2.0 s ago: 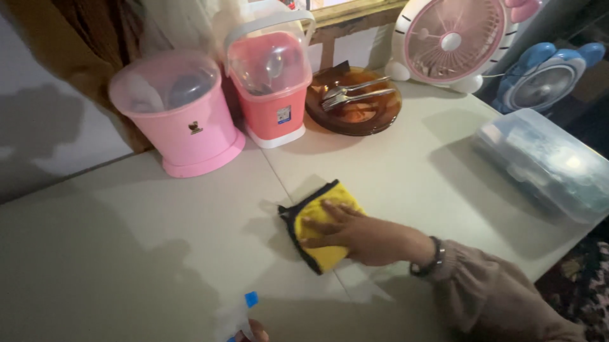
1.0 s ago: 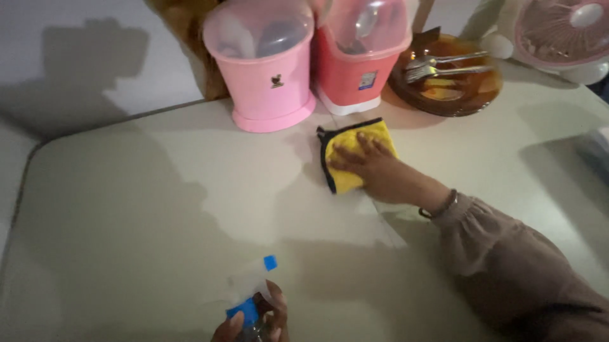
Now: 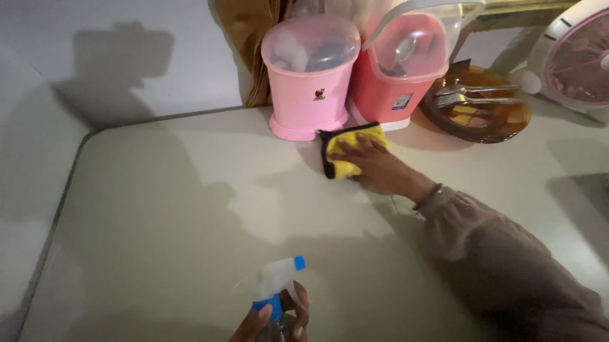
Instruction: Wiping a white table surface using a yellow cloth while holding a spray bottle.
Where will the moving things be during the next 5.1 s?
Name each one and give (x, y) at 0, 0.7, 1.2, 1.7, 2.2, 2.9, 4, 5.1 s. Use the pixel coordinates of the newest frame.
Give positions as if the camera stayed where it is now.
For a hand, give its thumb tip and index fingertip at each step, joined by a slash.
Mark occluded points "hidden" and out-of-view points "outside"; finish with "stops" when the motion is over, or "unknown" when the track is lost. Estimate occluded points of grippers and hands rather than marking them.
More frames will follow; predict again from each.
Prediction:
yellow cloth with black trim: (353, 150) (336, 169) (335, 202) (338, 244) (350, 245) (353, 281) (378, 302) (452, 339)
clear spray bottle with blue nozzle: (270, 313) (256, 313) (259, 316) (261, 334) (257, 336) (256, 338) (254, 328) outside
left hand: (270, 302)/(302, 299) (250, 292)/(281, 283) (252, 292)/(289, 286) (251, 295)/(292, 289) (247, 290)/(287, 285) (245, 296)/(287, 288) (243, 293)/(284, 288) (339, 329)/(370, 319)
right hand: (354, 182)/(328, 161) (347, 196)/(317, 178) (350, 235)/(316, 214) (363, 283)/(320, 258) (367, 280)/(326, 259) (383, 315)/(330, 295) outside/(351, 316) outside

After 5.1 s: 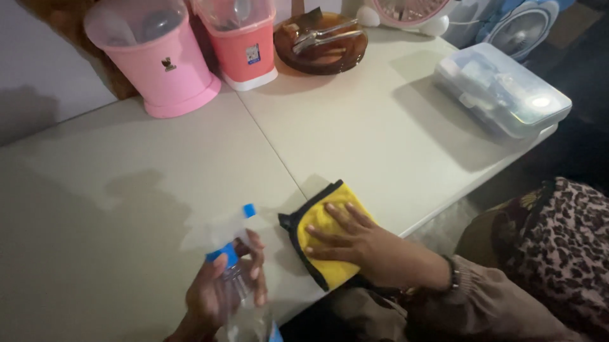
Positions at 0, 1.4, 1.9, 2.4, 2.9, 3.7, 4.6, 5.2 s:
yellow cloth with black trim: (330, 234) (390, 197) (404, 183) (397, 203) (385, 221) (385, 196) (384, 213) (388, 224)
clear spray bottle with blue nozzle: (235, 285) (273, 252) stops
left hand: (217, 256)/(257, 243) (263, 230)/(298, 228) (263, 232)/(299, 230) (266, 233)/(301, 229) stops
right hand: (360, 259)/(306, 249) (403, 237)/(357, 208) (420, 214)/(373, 197) (423, 230)/(370, 217) (415, 249)/(362, 239) (402, 236)/(357, 214) (411, 235)/(360, 226) (414, 244)/(367, 239)

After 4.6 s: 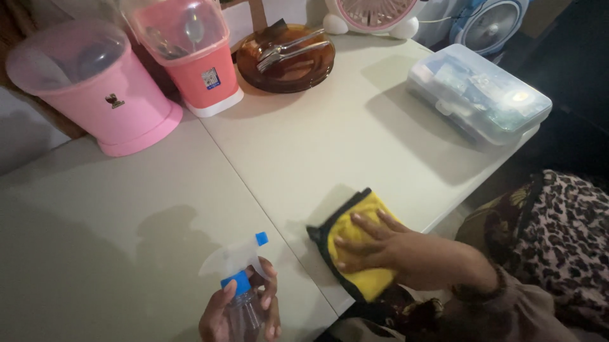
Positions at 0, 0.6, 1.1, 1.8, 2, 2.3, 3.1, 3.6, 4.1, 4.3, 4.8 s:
yellow cloth with black trim: (360, 245) (364, 257) (368, 250) (384, 229) (382, 203) (383, 238) (385, 192) (399, 193) (398, 218) (412, 184) (417, 197)
left hand: (231, 283)/(272, 272) (231, 284)/(270, 273) (231, 281)/(270, 272) (234, 287)/(273, 278) (236, 283)/(277, 275) (238, 285)/(275, 276) (237, 282)/(278, 276) (238, 289)/(276, 279) (235, 296)/(258, 275) (240, 293)/(274, 279) (238, 290)/(263, 268)
right hand: (389, 267)/(334, 262) (393, 277)/(342, 276) (397, 269)/(338, 267) (412, 256)/(356, 245) (398, 241)/(345, 214) (409, 263)/(353, 255) (404, 226)/(358, 206) (420, 229)/(376, 211) (416, 247)/(367, 233) (421, 227)/(380, 198) (432, 235)/(385, 214)

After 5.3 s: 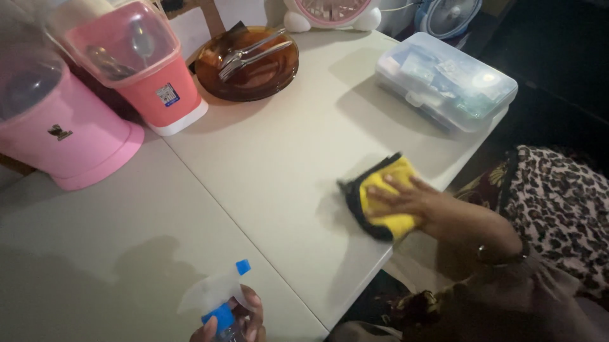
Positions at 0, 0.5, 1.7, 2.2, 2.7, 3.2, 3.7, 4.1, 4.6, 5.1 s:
yellow cloth with black trim: (385, 198) (377, 199) (366, 172) (375, 175) (380, 184) (352, 209) (347, 223) (336, 220) (342, 210) (346, 212)
clear spray bottle with blue nozzle: (221, 321) (221, 324) (221, 313) (227, 320) (230, 340) (230, 340) (227, 338) (229, 341) outside outside
left hand: (216, 322)/(255, 300) (212, 324)/(236, 303) (218, 310)/(237, 276) (216, 312)/(250, 288) (213, 319)/(258, 298) (214, 320)/(259, 300) (212, 318)/(258, 301) (213, 324)/(259, 304) (211, 326)/(257, 308) (204, 324)/(251, 303)
right hand: (409, 223)/(356, 215) (405, 221)/(349, 216) (371, 213)/(341, 179) (390, 208)/(347, 184) (411, 208)/(355, 195) (380, 239)/(327, 227) (380, 250)/(321, 239) (354, 259)/(302, 232) (362, 256)/(311, 227) (358, 257)/(315, 225)

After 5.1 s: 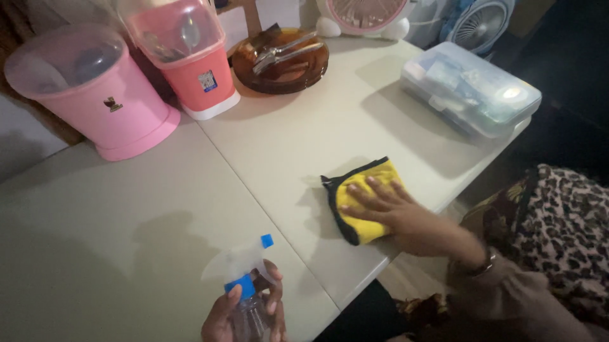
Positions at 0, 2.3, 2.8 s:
yellow cloth with black trim: (366, 200) (319, 236) (307, 239)
clear spray bottle with blue nozzle: (246, 305) (184, 337) hidden
left hand: (233, 283)/(274, 272) (210, 323)/(221, 338) unknown
right hand: (375, 244)/(336, 211) (351, 284)/(297, 271) (335, 274)/(283, 259)

